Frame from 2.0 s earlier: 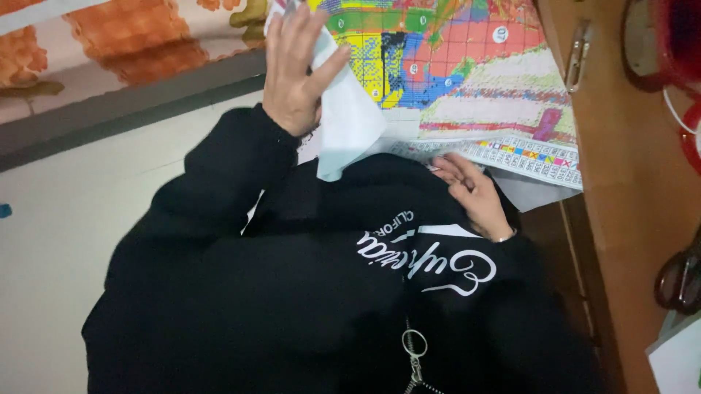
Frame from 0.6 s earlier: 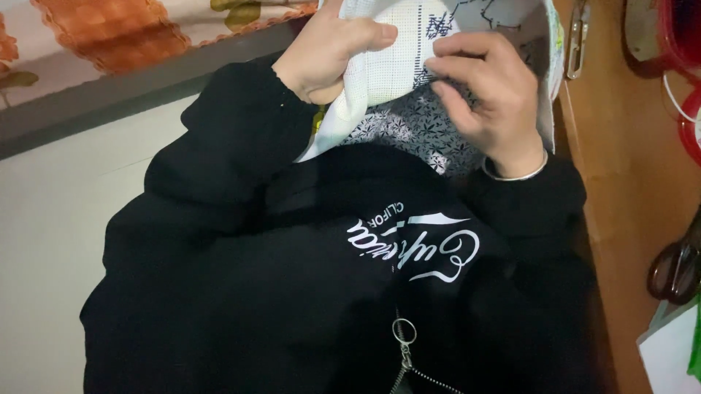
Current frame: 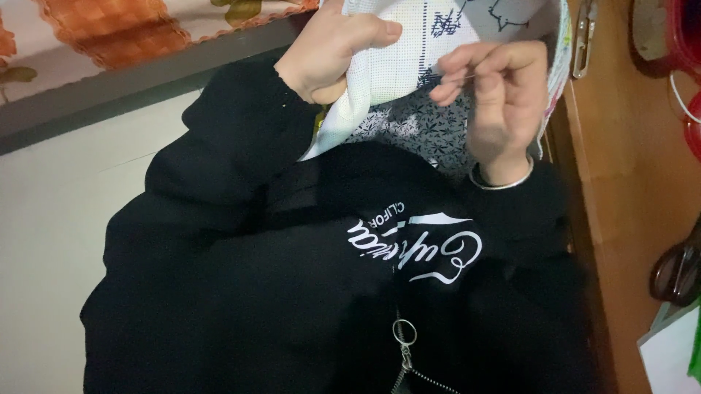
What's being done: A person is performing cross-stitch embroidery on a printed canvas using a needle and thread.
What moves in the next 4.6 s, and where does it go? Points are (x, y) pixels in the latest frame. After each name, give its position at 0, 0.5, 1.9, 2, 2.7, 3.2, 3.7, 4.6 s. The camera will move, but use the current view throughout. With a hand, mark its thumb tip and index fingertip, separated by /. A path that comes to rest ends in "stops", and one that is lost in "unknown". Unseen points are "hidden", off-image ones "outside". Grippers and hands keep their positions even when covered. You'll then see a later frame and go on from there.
printed cross-stitch canvas: (427, 46) (427, 50) (462, 50) (461, 50) (461, 50) (461, 50) (464, 46) (447, 37)
embroidery needle with dark thread: (464, 78) (454, 75) hidden hidden (437, 79) (437, 78) (439, 77) (469, 49)
left hand: (394, 31)/(391, 18) (406, 53)/outside (409, 91)/(403, 65) (418, 78)/(414, 21) (426, 64)/(412, 5) (426, 65)/outside (431, 72)/(427, 21) (433, 68)/(429, 22)
right hand: (491, 65)/(482, 66) (495, 66)/(492, 63) (395, 115)/(376, 123) (395, 122)/(387, 122) (451, 86)/(445, 78) (454, 84)/(444, 77) (450, 71)/(452, 73) (476, 52)/(473, 43)

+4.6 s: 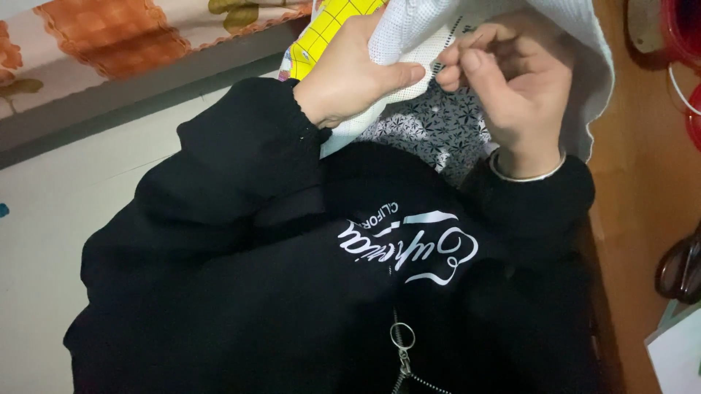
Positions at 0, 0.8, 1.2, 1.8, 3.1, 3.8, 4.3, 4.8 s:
printed cross-stitch canvas: (438, 38) (433, 50) (432, 49) (451, 47) (487, 58) (486, 56) stops
embroidery needle with dark thread: (458, 49) (444, 44) (439, 46) hidden (449, 100) stops
left hand: (425, 70)/(420, 24) (412, 63)/(426, 15) (408, 36)/(378, 48) (417, 35)/outside (431, 76)/(424, 41) (428, 87)/(425, 42) (429, 81)/(424, 48) (427, 81)/(421, 45)
right hand: (465, 52)/(462, 43) (465, 49)/(456, 48) (449, 41)/(447, 42) (444, 100)/(440, 97) (453, 105)/(454, 101) stops

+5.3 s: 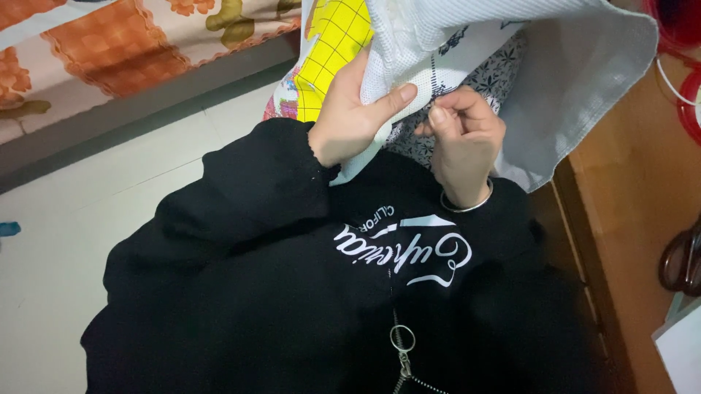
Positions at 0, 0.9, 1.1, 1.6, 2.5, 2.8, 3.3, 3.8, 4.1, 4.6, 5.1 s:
printed cross-stitch canvas: (466, 55) (465, 53) (466, 52) (462, 50) (439, 99) (438, 99) (463, 59) stops
embroidery needle with dark thread: (432, 102) (432, 102) (433, 101) (433, 101) hidden hidden hidden (449, 97) (447, 92) (447, 100) (447, 101)
left hand: (410, 89)/(406, 49) (411, 94)/(405, 51) (415, 96)/(404, 50) (411, 88)/(407, 57) (435, 148)/(423, 159) (434, 151)/(423, 157) (435, 112)/(450, 66) (415, 67)/(415, 33) (420, 70)/(417, 33) (422, 67)/(421, 35) (418, 65)/(417, 33)
right hand: (434, 107)/(437, 104) (436, 106)/(436, 101) (437, 106)/(438, 102) (435, 105)/(449, 99) (474, 113)/(500, 95) (503, 117)/(540, 96) (521, 123)/(575, 101) (443, 91)/(458, 88) (442, 92)/(456, 85) (449, 96)/(453, 96) (452, 105)/(450, 105)

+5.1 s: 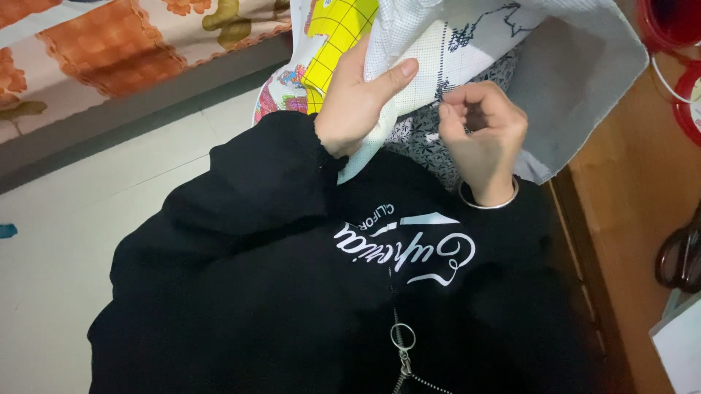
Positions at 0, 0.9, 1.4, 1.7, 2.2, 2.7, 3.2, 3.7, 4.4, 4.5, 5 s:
printed cross-stitch canvas: (452, 55) (451, 54) (449, 51) (450, 51) (448, 52) (448, 54) (450, 56) (450, 56) (442, 45) (438, 41) (415, 35)
embroidery needle with dark thread: (441, 100) (440, 97) (441, 100) (440, 98) (437, 98) (436, 101) (436, 103) (438, 101) (433, 78) (438, 65) (420, 60)
left hand: (412, 63)/(411, 32) (409, 61)/(408, 29) (405, 53)/(405, 16) (406, 57)/(405, 17) (401, 60)/(403, 28) (402, 63)/(405, 37) (405, 67)/(409, 41) (409, 72)/(414, 38) (414, 75)/(412, 40) (413, 73)/(409, 40) (398, 66)/(394, 31)
right hand: (446, 103)/(444, 103) (441, 100)/(445, 106) (441, 106)/(446, 106) (440, 104)/(443, 98) (435, 105)/(440, 102) (434, 109)/(438, 104) (435, 111)/(439, 105) (438, 107)/(441, 104) (436, 79)/(440, 83) (444, 62)/(444, 70) (420, 64)/(422, 63)

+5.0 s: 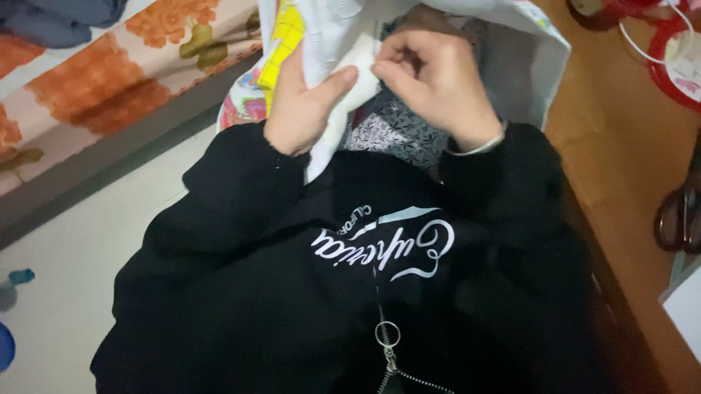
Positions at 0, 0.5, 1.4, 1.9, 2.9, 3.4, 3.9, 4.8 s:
printed cross-stitch canvas: (367, 38) (363, 42) (384, 41) (375, 43) (373, 49) (367, 48) (382, 69) (371, 95)
small metal thread snips: hidden hidden hidden hidden (388, 68) (383, 62) (395, 67) (415, 76)
embroidery needle with dark thread: (375, 61) (378, 23) (368, 23) (364, 24) (366, 30) (362, 28) (369, 34) (384, 45)
left hand: (355, 70)/(348, 36) (341, 56)/outside outside/(349, 13) outside/(347, 25) (344, 16)/(340, 40) (344, 8)/(342, 35) (327, 74)/(318, 82) (371, 26)/(371, 32)
right hand: (375, 66)/(378, 64) (381, 26)/(382, 44) outside outside (385, 77)/(384, 42) (383, 69)/(375, 45) (633, 71)/(631, 53) (412, 88)/(412, 45)

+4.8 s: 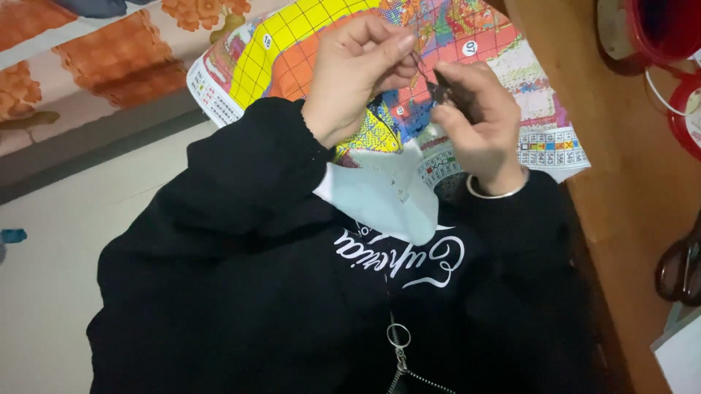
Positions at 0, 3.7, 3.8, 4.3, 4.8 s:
small metal thread snips: (444, 94) hidden hidden (619, 135) (619, 135)
length of dark embroidery floss: hidden (498, 11) (478, 11) (494, 23) (465, 27)
left hand: (409, 40)/(407, 46) (489, 74)/(495, 76) (478, 67)/(490, 66) (427, 56)/(429, 57) (418, 66)/(413, 70)
right hand: (438, 106)/(445, 64) outside outside outside/(567, 23) (529, 15)/outside

